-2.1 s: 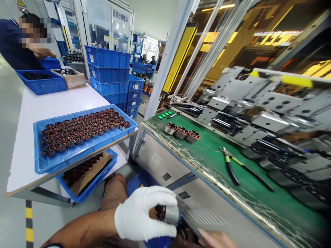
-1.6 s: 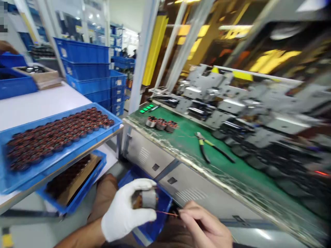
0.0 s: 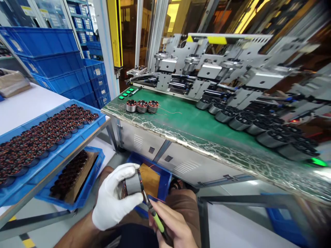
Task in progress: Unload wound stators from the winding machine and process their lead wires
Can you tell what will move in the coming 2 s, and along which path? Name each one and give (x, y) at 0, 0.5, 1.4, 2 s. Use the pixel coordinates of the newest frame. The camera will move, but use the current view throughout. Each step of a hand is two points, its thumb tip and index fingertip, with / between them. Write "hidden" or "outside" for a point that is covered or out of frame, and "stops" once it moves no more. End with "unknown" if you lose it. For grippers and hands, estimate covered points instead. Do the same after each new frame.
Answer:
green-handled cutting pliers: (158, 222) (162, 215) (181, 145) (187, 123)
copper-wound stator: (133, 185) (133, 192) (75, 123) (84, 125)
left hand: (141, 195)/(135, 173) (140, 203)/(135, 180) (82, 128)/(77, 121) (86, 127)/(83, 125)

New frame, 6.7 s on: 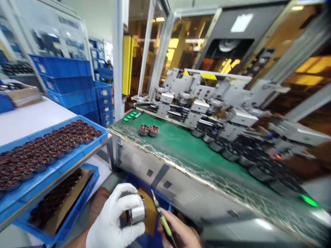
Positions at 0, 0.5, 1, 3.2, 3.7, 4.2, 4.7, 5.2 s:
green-handled cutting pliers: (163, 222) (188, 151) (188, 151) (194, 153) (191, 152) (164, 240) (159, 234) (159, 235)
copper-wound stator: (136, 211) (76, 149) (76, 142) hidden hidden hidden hidden hidden
copper-wound stator: (144, 130) (144, 130) (144, 130) (137, 206) (126, 193) (133, 201) (136, 206) (138, 219)
left hand: (138, 222)/(141, 204) (85, 143)/(82, 142) (86, 137)/(83, 135) (141, 223)/(138, 192) (131, 200)/(128, 179) (140, 214)/(136, 188) (144, 221)/(140, 193) (145, 240)/(146, 210)
right hand: (165, 239)/(158, 213) (192, 157)/(193, 148) (190, 156)/(192, 150) unknown

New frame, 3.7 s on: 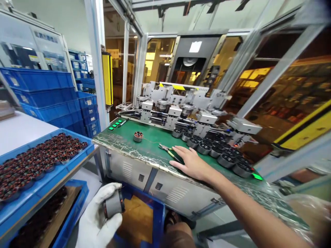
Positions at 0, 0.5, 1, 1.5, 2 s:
green-handled cutting pliers: (172, 153) (151, 242) (145, 236) (145, 237) (174, 157)
copper-wound stator: (114, 204) (120, 210) (124, 214) (127, 228) (55, 162)
left hand: (118, 210)/(114, 188) (127, 221)/(122, 196) (131, 227)/(125, 200) (134, 247)/(131, 215) (63, 164)/(60, 158)
right hand: (171, 160)/(172, 149) outside/(149, 225) outside/(142, 227) outside/(140, 221) (179, 167)/(175, 153)

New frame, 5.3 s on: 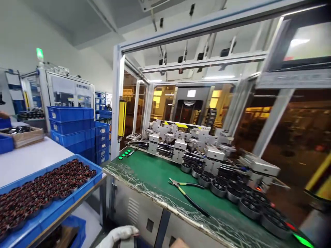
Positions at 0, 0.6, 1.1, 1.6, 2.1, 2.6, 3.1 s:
green-handled cutting pliers: (185, 191) (181, 222) outside outside outside (157, 213) (159, 180)
copper-wound stator: (127, 243) (116, 241) (105, 240) (125, 246) outside outside (57, 206)

